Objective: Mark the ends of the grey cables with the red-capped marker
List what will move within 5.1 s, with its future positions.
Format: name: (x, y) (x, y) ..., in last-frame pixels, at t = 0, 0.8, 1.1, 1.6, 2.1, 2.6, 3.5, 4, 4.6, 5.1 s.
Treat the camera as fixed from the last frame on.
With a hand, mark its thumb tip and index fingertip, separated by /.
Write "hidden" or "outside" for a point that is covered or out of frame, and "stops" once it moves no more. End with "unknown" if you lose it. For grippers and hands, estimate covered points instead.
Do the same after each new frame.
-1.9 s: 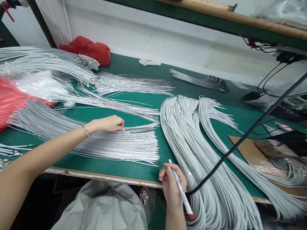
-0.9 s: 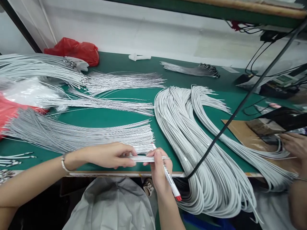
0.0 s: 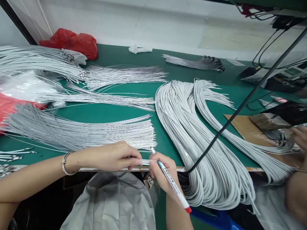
white marker with red cap: (171, 181) (166, 178) (168, 181) (160, 185) (165, 181) (166, 180) (160, 193) (155, 189) (156, 187) (183, 183)
small bunch of thin grey cables: (89, 162) (89, 164) (89, 165) (88, 166) (87, 168) (88, 168) (92, 164) (91, 163) (94, 162) (97, 165)
left hand: (142, 163)/(131, 173) (145, 165)/(136, 173) (146, 158)/(135, 168) (145, 157)/(135, 166) (142, 165)/(133, 173) (144, 164)/(136, 173) (148, 157)/(137, 167) (148, 157)/(136, 164) (150, 158)/(139, 164) (145, 163)/(139, 169)
right hand: (149, 160)/(152, 171) (146, 156)/(150, 173) (153, 158)/(152, 145) (148, 161)/(153, 144) (145, 161)/(145, 167) (149, 156)/(146, 167) (148, 163)/(151, 145) (148, 162)/(150, 146) (148, 162)/(151, 146) (185, 172)/(166, 154)

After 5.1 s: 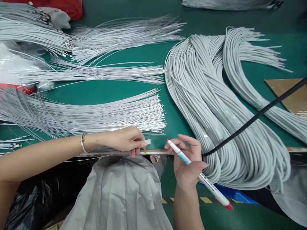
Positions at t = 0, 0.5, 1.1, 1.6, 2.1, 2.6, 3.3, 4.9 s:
white marker with red cap: (199, 174) (185, 166) (184, 166) (184, 166) (184, 166) (184, 167) (187, 169) hidden
small bunch of thin grey cables: (94, 153) (98, 150) (99, 150) (98, 149) (98, 150) (98, 151) (98, 151) (64, 160)
left hand: (149, 148)/(142, 153) (151, 147)/(142, 153) (150, 146)/(142, 152) (149, 146)/(142, 152) (149, 148)/(142, 152) (150, 147)/(142, 153) (150, 148)/(141, 153) (149, 173)/(154, 183)
right hand: (204, 162)/(176, 137) (164, 143)/(159, 151) (163, 143)/(159, 153) unknown

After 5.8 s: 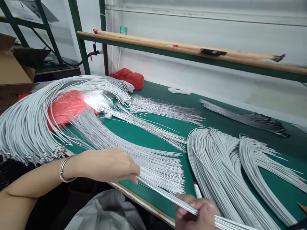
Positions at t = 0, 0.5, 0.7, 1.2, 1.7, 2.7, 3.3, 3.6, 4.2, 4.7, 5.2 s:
white marker with red cap: (198, 193) (202, 225) outside outside outside (199, 226) outside outside outside outside outside
small bunch of thin grey cables: (149, 183) (146, 119) (141, 122) hidden hidden hidden hidden hidden hidden hidden hidden
small bunch of thin grey cables: hidden hidden hidden (122, 137) (120, 138) (126, 162) (127, 170) (128, 170) (125, 175) stops
left hand: (133, 178)/(129, 181) (150, 118)/(147, 121) (151, 124)/(148, 123) (147, 148)/(142, 146) (145, 146)/(142, 149) (151, 187)/(147, 186) (177, 196)/(160, 200) (178, 197)/(161, 201) (183, 219)/(172, 214) (185, 216)/(171, 216) (185, 216)/(169, 215)
right hand: (208, 205)/(192, 209) (195, 208)/(184, 198) (207, 215)/(195, 205) (212, 221)/(202, 213) (212, 227)/(204, 220) (186, 188)/(175, 190) (184, 211)/(207, 200) (186, 214)/(206, 200) (184, 206)/outside (183, 205)/(186, 229) (180, 208)/(182, 226)

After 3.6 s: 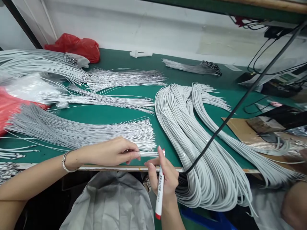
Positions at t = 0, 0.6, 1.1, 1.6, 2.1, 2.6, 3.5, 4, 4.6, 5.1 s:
white marker with red cap: (160, 185) (172, 182) (170, 181) (169, 183) (164, 178) (165, 177) (164, 184) (166, 183) (151, 192) (151, 194)
small bunch of thin grey cables: (89, 158) (90, 163) (93, 162) (93, 162) (91, 162) (90, 161) (89, 165) (90, 163) stops
left hand: (142, 156)/(130, 166) (148, 170)/(142, 170) (150, 167)/(143, 171) (149, 167)/(141, 171) (143, 164)/(133, 174) (145, 159)/(135, 170) (144, 170)/(137, 179) (143, 162)/(135, 172) (145, 159)/(135, 169) (144, 158)/(133, 168)
right hand: (152, 164)/(162, 148) (150, 159)/(154, 175) (150, 158)/(155, 173) (148, 162)/(151, 173) (145, 158)/(149, 171) (152, 156)/(147, 152) (147, 164)/(150, 174) (152, 160)/(148, 151) (144, 166)/(151, 149) (142, 166)/(148, 148)

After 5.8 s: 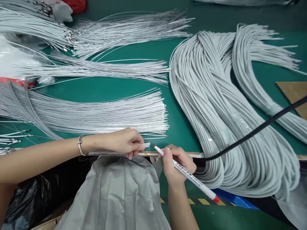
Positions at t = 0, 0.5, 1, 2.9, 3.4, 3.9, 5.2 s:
white marker with red cap: (187, 174) (181, 171) (183, 174) hidden (187, 160) (205, 164) (172, 162)
small bunch of thin grey cables: (95, 153) (95, 153) (95, 153) (109, 147) (94, 68) hidden hidden
left hand: (148, 150)/(138, 155) (147, 150)/(138, 156) (147, 149)/(139, 156) (78, 139)/(83, 148) (98, 61)/(98, 69) (108, 81)/(105, 84) (114, 157)/(117, 156)

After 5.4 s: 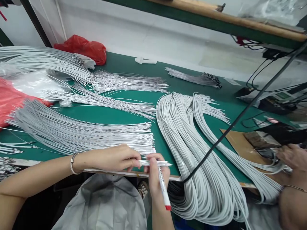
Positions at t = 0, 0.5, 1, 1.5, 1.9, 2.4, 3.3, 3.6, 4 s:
white marker with red cap: (162, 182) (157, 191) (168, 188) (170, 186) (172, 190) (175, 194) (173, 199) (169, 200) (161, 205)
small bunch of thin grey cables: (96, 161) (92, 161) (92, 166) (93, 167) (92, 170) (90, 176) (95, 170) stops
left hand: (141, 165)/(132, 172) (143, 163)/(132, 171) (145, 172)/(134, 176) (146, 172)/(142, 179) (149, 176)/(143, 183) (150, 178)/(145, 182) (156, 168)/(145, 177) stops
right hand: (153, 158)/(147, 158) (149, 168)/(153, 155) (149, 164)/(153, 178) (150, 165)/(155, 179) (150, 168)/(155, 183) (151, 169)/(155, 183) (161, 169)/(157, 154) (155, 170)/(159, 153) (150, 171)/(159, 154)

